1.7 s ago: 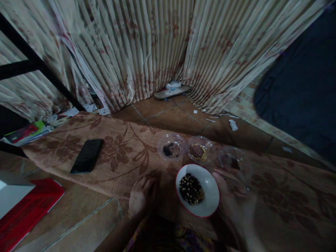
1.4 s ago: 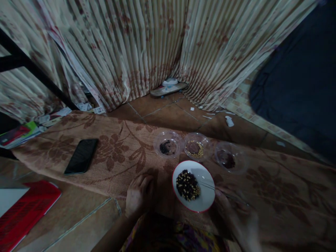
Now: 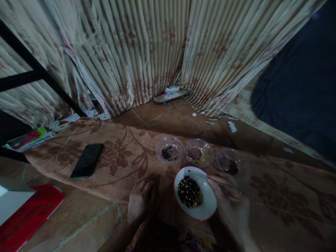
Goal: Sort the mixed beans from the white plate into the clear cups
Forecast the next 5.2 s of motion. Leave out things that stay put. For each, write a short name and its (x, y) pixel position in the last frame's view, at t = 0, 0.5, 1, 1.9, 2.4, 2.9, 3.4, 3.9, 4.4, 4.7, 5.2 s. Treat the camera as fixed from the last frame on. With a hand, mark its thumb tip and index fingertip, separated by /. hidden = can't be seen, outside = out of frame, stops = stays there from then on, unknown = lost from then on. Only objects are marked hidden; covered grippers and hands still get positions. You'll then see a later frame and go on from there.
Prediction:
metal tweezers: (205, 177) (207, 168) (216, 200) (220, 190) (226, 175) (216, 198) (215, 198) (226, 170) (222, 188) (216, 195) (214, 194)
right hand: (209, 180)/(206, 178) (210, 174)/(208, 171) (220, 205)/(219, 204) (224, 193)/(223, 193) (226, 179)/(224, 179) (219, 201)/(217, 201) (216, 201)/(215, 202) (225, 175)/(223, 176) (225, 190)/(225, 190) (219, 198)/(217, 198) (216, 197)/(214, 199)

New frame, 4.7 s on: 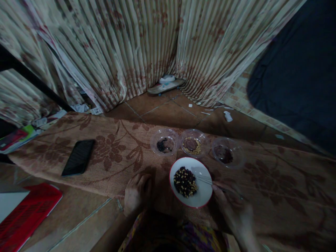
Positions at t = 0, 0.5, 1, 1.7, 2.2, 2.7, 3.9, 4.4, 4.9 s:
metal tweezers: (211, 183) (208, 183) (209, 185) (208, 184) (210, 184) (254, 169) (208, 182) (255, 166) (208, 181)
right hand: (214, 187)/(212, 186) (211, 186)/(209, 188) (212, 187)/(210, 189) (211, 187)/(209, 188) (215, 188)/(212, 188) (251, 169)/(249, 169) (212, 187)/(210, 185) (255, 169)/(253, 169) (213, 184)/(210, 182)

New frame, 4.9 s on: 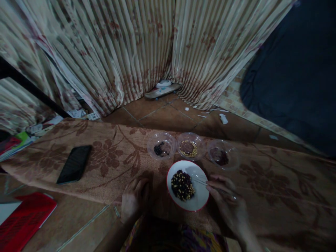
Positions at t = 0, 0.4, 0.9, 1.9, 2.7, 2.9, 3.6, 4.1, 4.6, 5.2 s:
metal tweezers: (205, 183) (202, 182) (204, 184) (219, 161) (207, 191) (207, 191) (221, 158) (212, 191) (209, 194) (209, 187)
right hand: (210, 186)/(207, 185) (205, 186)/(203, 185) (208, 188)/(205, 186) (218, 165)/(216, 164) (210, 193)/(209, 193) (210, 193)/(209, 193) (220, 161)/(219, 161) (217, 193)/(217, 193) (212, 196)/(210, 197) (213, 189)/(211, 190)

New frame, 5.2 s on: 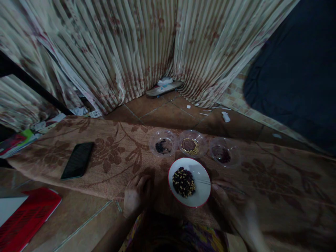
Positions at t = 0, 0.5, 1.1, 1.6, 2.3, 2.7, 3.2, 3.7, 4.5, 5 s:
metal tweezers: (210, 183) (206, 182) (205, 183) (204, 183) (203, 183) (205, 182) (184, 149) (209, 180) (205, 182) (213, 179)
right hand: (214, 186)/(213, 187) (209, 186)/(207, 186) (207, 186)/(205, 185) (206, 186)/(205, 185) (205, 186)/(203, 185) (208, 186)/(207, 185) (189, 153)/(186, 152) (212, 184)/(212, 184) (208, 185)/(206, 184) (219, 182)/(216, 181)

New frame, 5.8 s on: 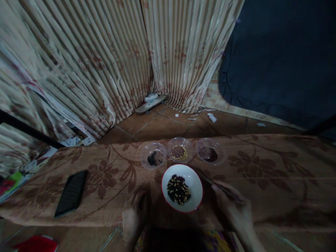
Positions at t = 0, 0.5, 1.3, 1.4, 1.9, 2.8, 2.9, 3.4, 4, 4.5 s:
metal tweezers: (211, 183) (186, 211) (157, 192) (157, 192) (158, 188) (162, 186) (161, 191) (169, 181) (167, 183) (167, 178)
left hand: (144, 198)/(146, 194) (172, 226)/(175, 210) (163, 193)/(165, 190) (163, 194)/(166, 190) (163, 189)/(167, 187) (170, 188)/(172, 193) (167, 191)/(170, 197) (177, 183)/(180, 187) (174, 184)/(176, 188) (172, 178)/(173, 181)
right hand: (213, 186)/(213, 183) (195, 218)/(189, 213) (215, 198)/(211, 194) (212, 196)/(208, 193) (209, 196)/(206, 194) stops

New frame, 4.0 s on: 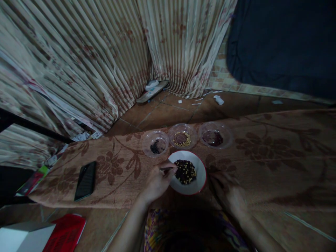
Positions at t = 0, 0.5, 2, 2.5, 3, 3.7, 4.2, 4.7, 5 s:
metal tweezers: (169, 169) (169, 163) (167, 168) (167, 168) (166, 168) (166, 159) (165, 144) (164, 165) (164, 166)
left hand: (176, 169)/(179, 173) (174, 164)/(175, 167) (172, 170)/(172, 168) (172, 170)/(173, 169) (172, 169)/(173, 169) (172, 158)/(172, 158) (172, 144)/(172, 145) (168, 165)/(169, 165) (168, 167)/(169, 166)

